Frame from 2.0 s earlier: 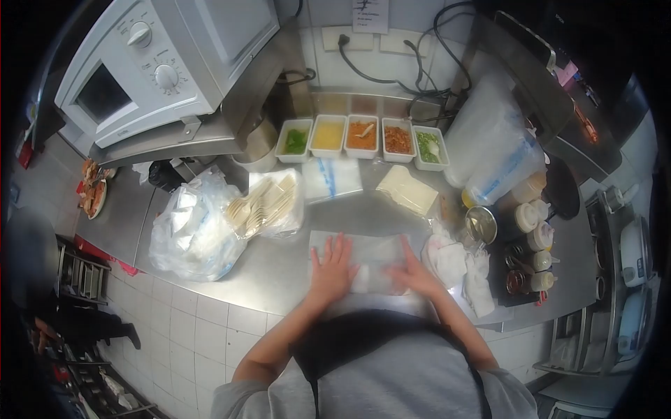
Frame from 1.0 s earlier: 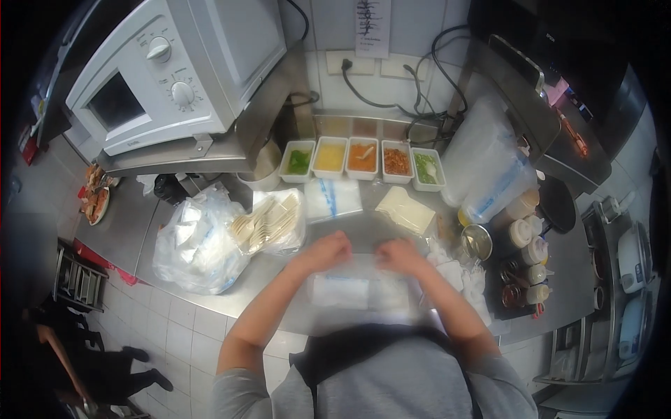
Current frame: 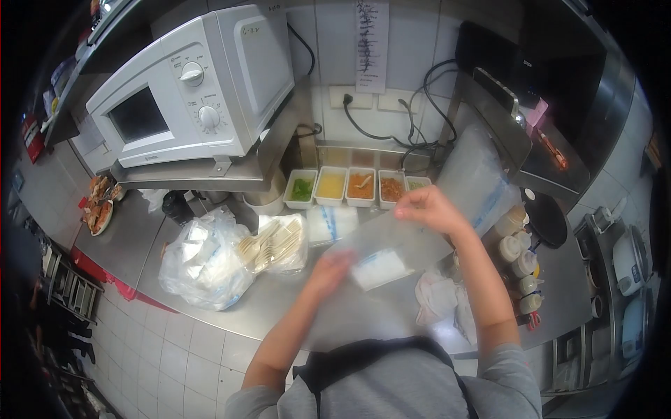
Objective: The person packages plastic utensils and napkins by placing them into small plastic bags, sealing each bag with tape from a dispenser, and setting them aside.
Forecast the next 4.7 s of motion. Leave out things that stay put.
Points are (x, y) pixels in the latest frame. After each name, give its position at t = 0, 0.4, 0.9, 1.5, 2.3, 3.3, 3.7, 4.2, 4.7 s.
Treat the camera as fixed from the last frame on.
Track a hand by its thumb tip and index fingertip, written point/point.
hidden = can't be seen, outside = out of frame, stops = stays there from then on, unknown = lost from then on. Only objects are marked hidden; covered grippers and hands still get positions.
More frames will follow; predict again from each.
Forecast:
small clear plastic bag with napkin-wrapped utensils: (384, 255) (343, 272) (344, 285) (344, 284) (342, 283) (346, 280) (351, 280) (363, 262) (358, 280)
left hand: (348, 266)/(350, 247) (313, 308)/(314, 303) (310, 302)/(312, 302) (307, 278)/(305, 281) (303, 277)/(302, 280) (348, 286)/(346, 261) (334, 275)/(333, 265) (348, 273)/(344, 265) (347, 249)/(352, 242)
right hand: (397, 217)/(397, 215) (397, 283)/(398, 283) (383, 273)/(386, 274) (383, 265)/(382, 263) (381, 264)/(380, 262) (339, 294)/(348, 266) (377, 271)/(379, 253) (367, 266)/(356, 256) (356, 287)/(353, 281)

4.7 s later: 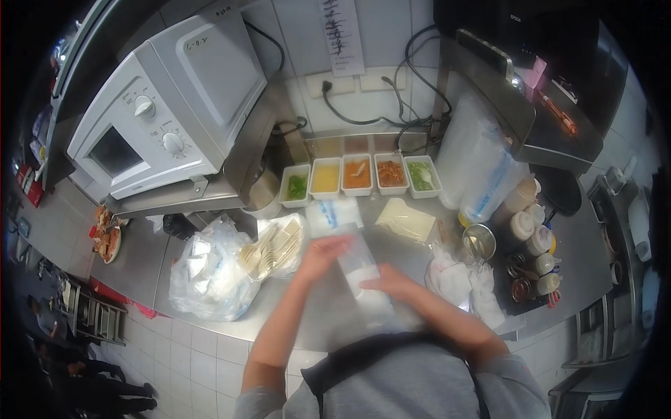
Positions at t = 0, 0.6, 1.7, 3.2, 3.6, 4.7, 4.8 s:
small clear plastic bag with napkin-wrapped utensils: (362, 278) (358, 283) (363, 281) (359, 292) (395, 280) (481, 244) (484, 243)
left hand: (345, 247)/(350, 238) (336, 209)/(323, 217) (346, 261)/(348, 259) (330, 291)/(344, 285) (370, 285)/(379, 274) (471, 262)/(471, 239) (477, 264)/(477, 240)
right hand: (360, 285)/(357, 278) (368, 300)/(367, 289) (369, 256)/(369, 253) (368, 281)/(360, 276) (498, 281)/(496, 275) (559, 267)/(556, 268) (564, 266)/(559, 266)

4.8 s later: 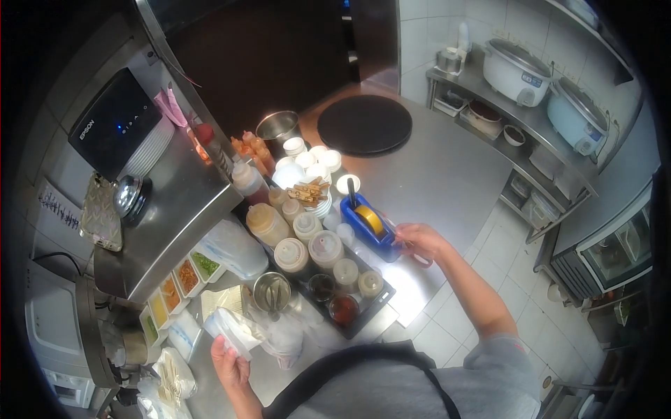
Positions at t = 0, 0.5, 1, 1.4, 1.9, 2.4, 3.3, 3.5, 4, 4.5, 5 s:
small clear plastic bag with napkin-wrapped utensils: (233, 329) (241, 324) (212, 317) (166, 354) (152, 378) (165, 378) (174, 399) (190, 406) (162, 411) (166, 407) (167, 412)
piece of clear tape: hidden (400, 237) (309, 317) (167, 372) (151, 389) hidden hidden hidden hidden hidden hidden
left hand: (233, 354)/(220, 335) (232, 344)/(218, 326) (208, 352)/(196, 339) (166, 388)/(154, 380) (152, 407)/(141, 402) (155, 411)/(123, 402) (159, 410)/(158, 407) (167, 418)/(167, 415) outside (156, 404)/(145, 401) (170, 391)/(156, 382)
right hand: (397, 233)/(395, 234) (406, 257)/(409, 256) (312, 305)/(303, 303) (171, 383)/(158, 359) (150, 394)/(148, 378) (166, 397)/(164, 395) (162, 410)/(158, 408) (181, 413)/(185, 409) (216, 399)/(218, 393) (180, 376)/(177, 375) (174, 346)/(174, 343)

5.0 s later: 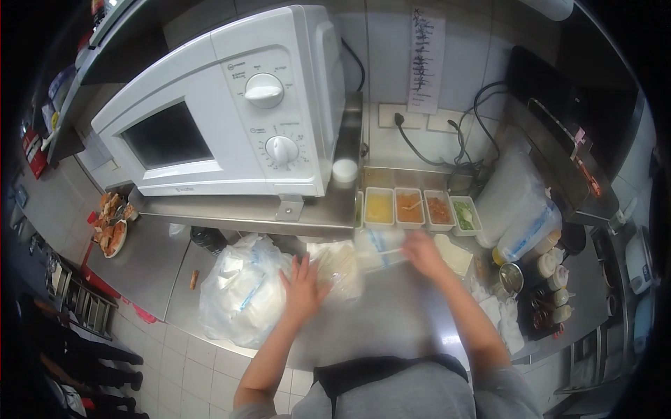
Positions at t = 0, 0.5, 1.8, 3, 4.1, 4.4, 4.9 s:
clear pack of plastic spoons: (333, 268) (333, 268) (333, 268) (325, 273) (404, 264) stops
cream plastic spoon: (386, 253) (404, 319) (393, 314) (406, 317) (402, 322) (401, 322) (386, 299)
cream plastic fork: hidden hidden (480, 260) (408, 319) (404, 323) (404, 323) (388, 301)
left hand: (330, 285)/(317, 263) (386, 270)/(387, 268) (380, 313)/(386, 306) (333, 258)/(325, 247) (334, 282)/(335, 273) (350, 296)/(355, 279) (351, 301)/(359, 280)
right hand: (404, 252)/(403, 250) (465, 281)/(464, 277) (495, 259)/(495, 262) (410, 325)/(412, 322) (410, 330)/(409, 324) (409, 329)/(410, 324) (387, 306)/(387, 303)

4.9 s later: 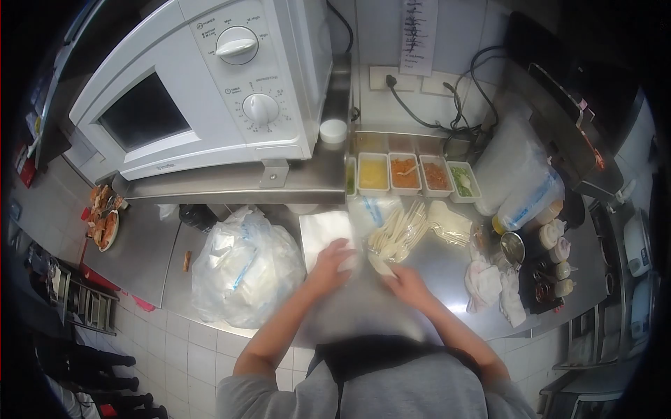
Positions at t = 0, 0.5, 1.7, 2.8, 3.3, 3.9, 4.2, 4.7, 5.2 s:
cream plastic spoon: (384, 269) (360, 264) (332, 244) hidden hidden hidden hidden hidden hidden
cream plastic fork: (386, 271) (362, 265) (334, 245) hidden hidden hidden hidden hidden hidden
white paper napkin: (329, 241) (333, 248) (333, 247) (330, 235) (353, 269) (453, 312) (514, 305) (498, 298) (497, 299)
left hand: (347, 272)/(355, 250) (338, 281)/(340, 258) (347, 275)/(348, 270) (330, 238)/(327, 226) (356, 276)/(352, 261) (445, 298)/(446, 296) (477, 287)/(481, 280) (428, 236)/(427, 221) (374, 224)/(373, 221)
right hand: (385, 277)/(385, 273) (369, 270)/(371, 265) (346, 253)/(340, 241) (342, 238)/(335, 229) (373, 275)/(367, 265) (463, 324)/(456, 322) (519, 317)/(515, 309) (505, 307)/(499, 302) (503, 307)/(498, 303)

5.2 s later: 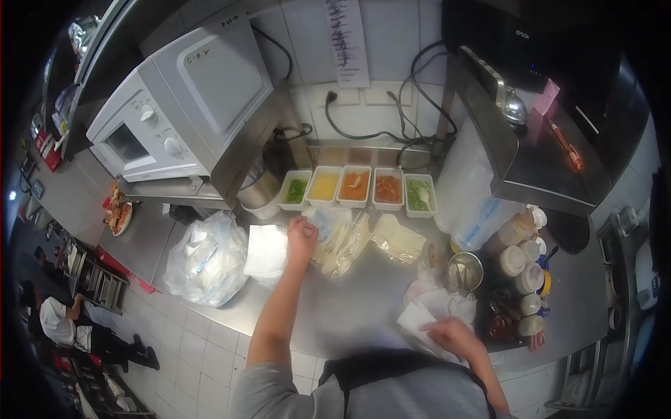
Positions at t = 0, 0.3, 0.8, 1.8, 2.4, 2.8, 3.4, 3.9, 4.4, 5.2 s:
white paper napkin: (421, 326) (406, 296) (412, 306) (434, 299) (459, 298) (441, 297) (439, 294) (407, 302) (381, 308) (414, 288)
small clear plastic bag with blue stripe: (327, 222) (343, 256) (407, 299) (411, 290) (453, 304) (440, 303) (410, 303) (292, 285) (344, 303) (340, 303)
small clear plastic bag with blue stripe: hidden hidden hidden (401, 280) (336, 235) (346, 252) (339, 258) stops
left hand: (314, 233)/(313, 229) (358, 280)/(352, 272) (357, 273)/(350, 260) (370, 266)/(372, 273) (316, 223)/(305, 213) (324, 242)/(316, 227) (365, 284)/(376, 286) (254, 275)/(248, 280) (367, 315)/(357, 309) (363, 313)/(363, 305)
right hand: (430, 336)/(423, 330) (407, 305)/(405, 303) (414, 310)/(409, 310) (443, 298)/(439, 307) (473, 301)/(460, 307) (456, 299)/(444, 305) (451, 295)/(439, 301) (408, 306)/(404, 303) (374, 306)/(377, 304) (409, 303)/(413, 295)

